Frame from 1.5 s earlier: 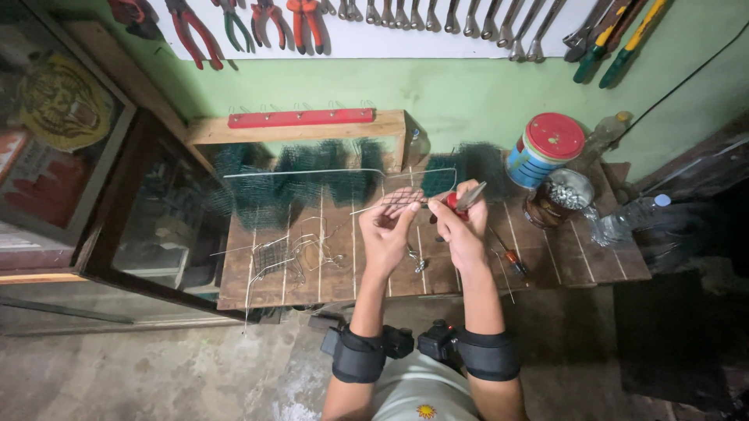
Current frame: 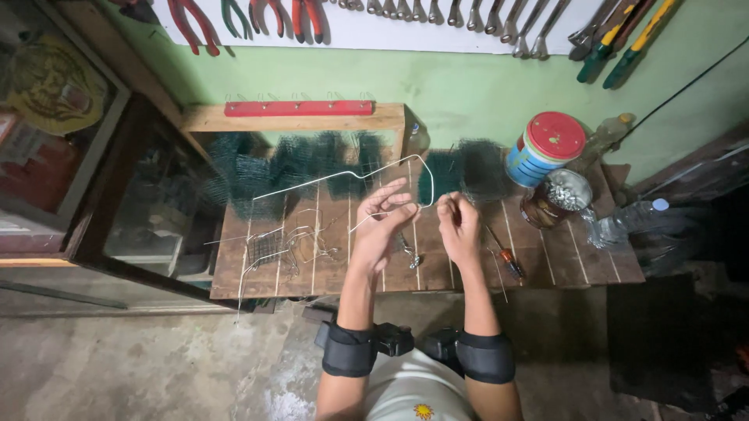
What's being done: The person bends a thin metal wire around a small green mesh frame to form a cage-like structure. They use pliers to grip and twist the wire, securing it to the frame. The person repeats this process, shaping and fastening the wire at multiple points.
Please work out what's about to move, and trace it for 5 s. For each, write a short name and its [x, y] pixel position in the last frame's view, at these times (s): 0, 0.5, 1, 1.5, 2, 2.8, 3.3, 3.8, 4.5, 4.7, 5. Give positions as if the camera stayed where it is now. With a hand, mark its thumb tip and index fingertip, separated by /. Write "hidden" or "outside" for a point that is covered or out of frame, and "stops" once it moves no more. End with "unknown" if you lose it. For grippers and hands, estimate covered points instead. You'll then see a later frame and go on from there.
bent wire frame with green mesh: [392, 184] [397, 194] [400, 197] [395, 191] [388, 184] [389, 197] [394, 190] [399, 201] [402, 196] [401, 193] [397, 189]
red-handled needle-nose pliers: [454, 210] [450, 218] [450, 218] [441, 216] [433, 214] [430, 216] [451, 203] [453, 207] [459, 207] [456, 211] [447, 216]
left hand: [411, 208]/[405, 180] [414, 215]/[413, 186] [416, 220]/[419, 192] [412, 210]/[411, 185] [410, 208]/[401, 180] [412, 205]/[402, 187] [411, 212]/[406, 178] [414, 224]/[414, 186] [419, 216]/[416, 183] [423, 216]/[413, 182] [422, 216]/[409, 180]
right hand: [440, 203]/[442, 210] [426, 222]/[441, 207] [425, 225]/[441, 205] [420, 218]/[437, 209] [422, 207]/[430, 214] [428, 213]/[426, 239] [428, 218]/[440, 196] [434, 231]/[447, 208] [431, 219]/[454, 207] [432, 218]/[451, 207] [433, 213]/[441, 211]

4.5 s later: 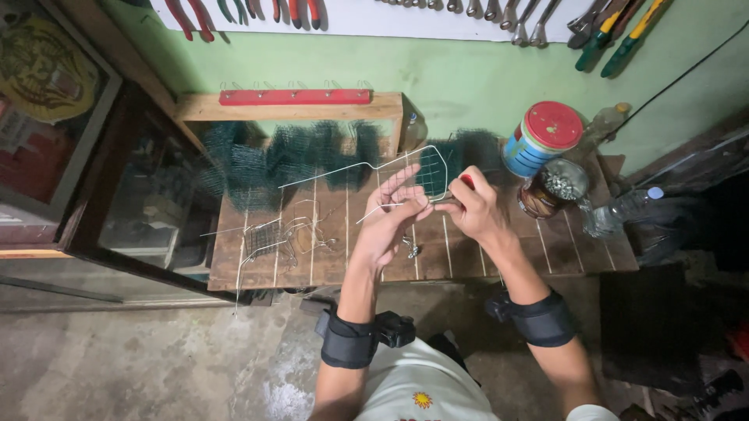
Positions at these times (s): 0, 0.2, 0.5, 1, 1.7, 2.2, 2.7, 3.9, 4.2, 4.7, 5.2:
red-handled needle-nose pliers: [460, 192] [456, 195] [448, 200] [444, 202] [474, 208] [467, 207] [466, 206] [447, 201] [445, 200] [440, 202] [438, 204]
left hand: [420, 200]/[416, 167] [424, 201]/[414, 167] [423, 200]/[410, 165] [423, 198]/[411, 173] [417, 190]/[400, 164] [422, 198]/[408, 169] [425, 196]/[412, 168] [425, 192]/[414, 163] [425, 193]/[412, 165] [426, 194]/[413, 169] [421, 192]/[409, 170]
right hand: [432, 204]/[455, 191] [433, 203]/[451, 192] [434, 197]/[442, 195] [436, 201]/[430, 197] [451, 194]/[446, 188] [438, 192]/[437, 196] [439, 193]/[439, 195] [444, 201]/[438, 198] [440, 199]/[441, 202] [441, 202]/[436, 222] [438, 201]/[435, 224]

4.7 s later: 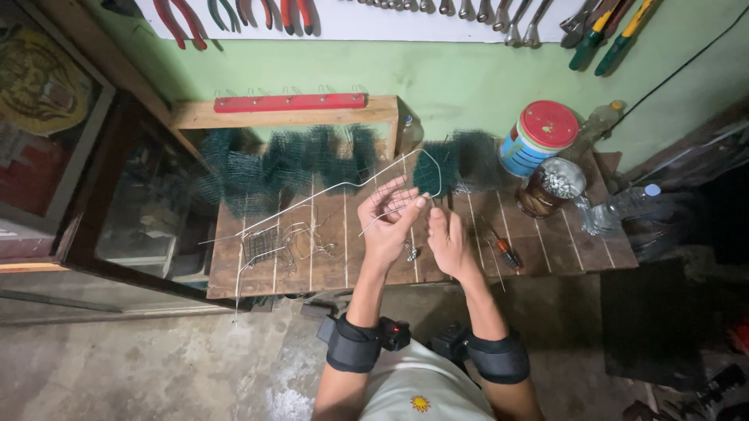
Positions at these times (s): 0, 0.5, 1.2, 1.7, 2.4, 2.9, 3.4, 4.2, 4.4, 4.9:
bent wire frame with green mesh: [397, 182] [393, 187] [404, 184] [401, 189] [422, 220] [409, 201] [434, 178] [435, 184] [438, 184] [430, 182]
red-handled needle-nose pliers: [435, 209] [433, 211] [464, 218] [465, 221] [460, 198] [465, 194] [488, 199] [484, 218] stops
left hand: [420, 203]/[407, 178] [415, 200]/[403, 178] [426, 208]/[415, 178] [423, 213]/[414, 182] [431, 238]/[427, 198] [394, 204]/[380, 178] [428, 214]/[399, 173] [448, 215]/[442, 189] [453, 213]/[443, 187] [450, 212]/[432, 183]
right hand: [436, 210]/[432, 229] [434, 208]/[431, 231] [437, 208]/[438, 207] [441, 211]/[436, 211] [439, 194]/[433, 187] [442, 193]/[446, 202] [470, 191]/[465, 199] [466, 206]/[463, 212] [471, 207]/[469, 216] [462, 212]/[463, 221]

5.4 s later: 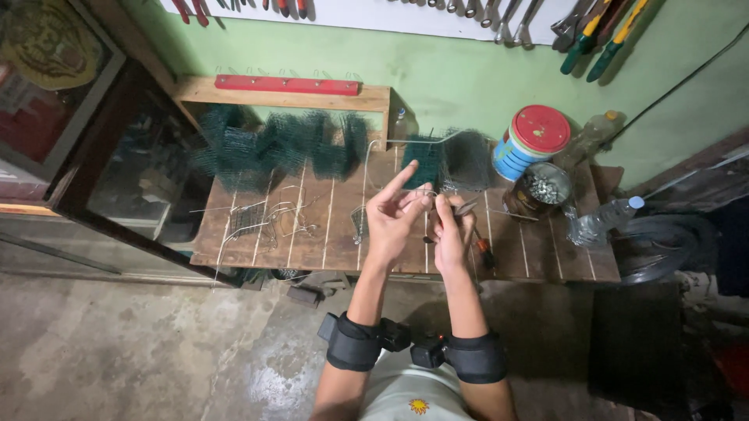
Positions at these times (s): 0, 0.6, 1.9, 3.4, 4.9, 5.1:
bent wire frame with green mesh: [411, 167] [418, 166] [415, 166] [420, 164] [429, 173] [427, 171]
red-handled needle-nose pliers: [458, 210] [461, 213] [458, 213] [473, 216] [474, 205] [473, 202]
left hand: [427, 201]/[414, 165] [430, 204]/[415, 170] [422, 199]/[406, 169] [428, 194]/[414, 166] [440, 199]/[429, 176] [437, 199]/[426, 175]
right hand: [442, 199]/[440, 210] [445, 199]/[445, 214] [442, 199]/[443, 214] [444, 200]/[448, 195] [456, 194]/[450, 191] [454, 192]/[449, 192]

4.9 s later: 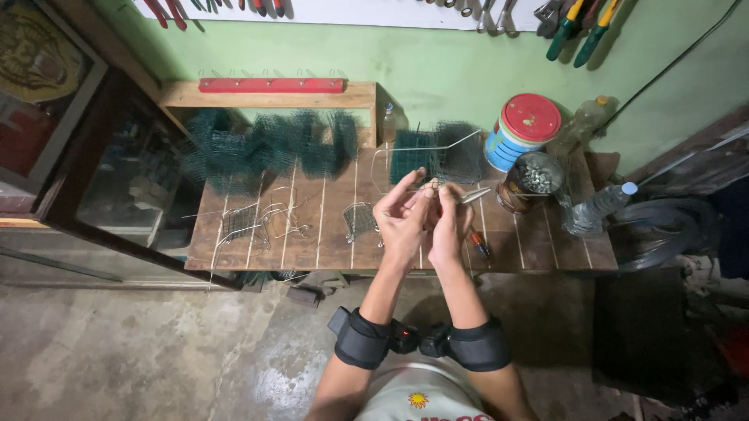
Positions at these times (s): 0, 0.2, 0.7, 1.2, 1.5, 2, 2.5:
bent wire frame with green mesh: [418, 168] [415, 166] [430, 158] [430, 158] [428, 158] [430, 157] [406, 161]
left hand: [429, 194]/[417, 171] [426, 194]/[415, 171] [410, 191]/[394, 160] [400, 186]/[394, 164] [398, 184]/[390, 163] [412, 192]/[396, 162] [418, 191]/[415, 162]

